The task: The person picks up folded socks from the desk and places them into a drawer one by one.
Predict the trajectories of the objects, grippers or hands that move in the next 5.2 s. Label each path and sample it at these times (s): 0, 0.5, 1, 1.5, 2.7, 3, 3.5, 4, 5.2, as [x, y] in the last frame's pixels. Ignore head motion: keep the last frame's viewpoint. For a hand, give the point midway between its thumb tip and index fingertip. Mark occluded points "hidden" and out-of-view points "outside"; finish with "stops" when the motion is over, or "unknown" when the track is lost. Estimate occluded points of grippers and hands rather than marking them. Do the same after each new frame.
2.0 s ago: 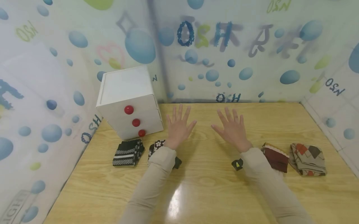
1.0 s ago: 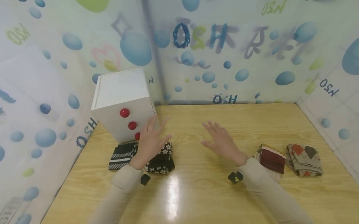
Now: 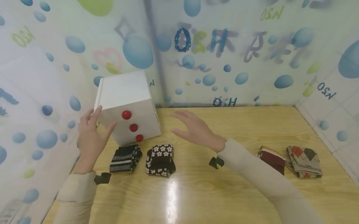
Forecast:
white three-drawer cabinet with red knobs: [126, 106] [126, 106] [126, 106] [127, 105] [127, 105] [130, 105] [139, 105] [153, 105] [192, 102]
white drawer with a red knob: [126, 113] [126, 113] [126, 113] [127, 113] [128, 112] [131, 112] [139, 113] [153, 113] [193, 110]
left hand: [104, 115] [98, 106] [101, 107] [102, 107] [104, 106] [107, 106] [117, 107] [132, 105] [172, 102]
right hand: [169, 121] [159, 100] [153, 93] [142, 96] [142, 99] [146, 100] [155, 101] [171, 101] [212, 102]

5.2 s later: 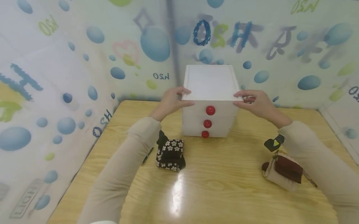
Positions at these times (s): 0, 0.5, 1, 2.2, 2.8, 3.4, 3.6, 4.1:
white three-drawer cabinet with red knobs: [210, 100] [224, 99] [228, 100] [228, 99] stops
white drawer with a red knob: [210, 108] [224, 109] [227, 109] stops
left hand: [189, 98] [202, 98] [205, 97] [206, 97] [206, 97] [207, 93] [214, 102] [221, 114]
right hand: [232, 100] [246, 101] [250, 101] [248, 100] stops

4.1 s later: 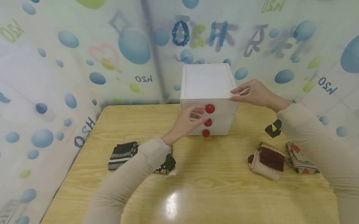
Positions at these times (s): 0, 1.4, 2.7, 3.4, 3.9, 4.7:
white drawer with a red knob: [210, 107] [210, 107] [211, 114] [213, 121] [215, 127] [214, 128]
left hand: [204, 113] [208, 109] [210, 123] [212, 139] [213, 153] [213, 156]

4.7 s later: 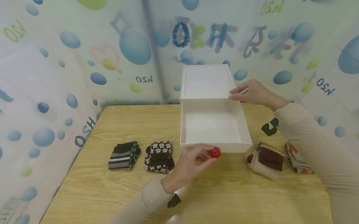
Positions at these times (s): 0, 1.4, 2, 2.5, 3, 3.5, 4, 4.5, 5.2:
left hand: [212, 155] [144, 146] [127, 143] [120, 145] [119, 147] [121, 147] stops

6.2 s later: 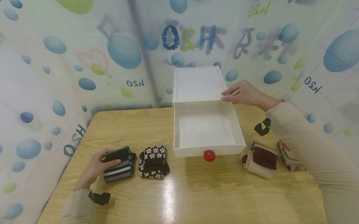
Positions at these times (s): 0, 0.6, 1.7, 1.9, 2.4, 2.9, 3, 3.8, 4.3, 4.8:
folded black socks with white stripes: [119, 164] [117, 164] [124, 146] [127, 143] [143, 128] [162, 110] [170, 110] [200, 117] [211, 117] [216, 122]
left hand: [114, 155] [111, 154] [117, 136] [119, 133] [136, 116] [157, 99] [166, 98] [201, 105] [211, 105] [215, 109]

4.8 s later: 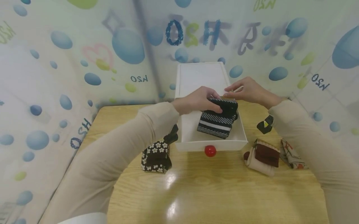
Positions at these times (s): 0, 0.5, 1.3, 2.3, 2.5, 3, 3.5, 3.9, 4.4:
folded black socks with white stripes: [218, 118] [222, 119] [224, 122] [220, 126] stops
left hand: [218, 106] [220, 107] [222, 108] [221, 110] [220, 109] [218, 104] [199, 106] [174, 112] [155, 120]

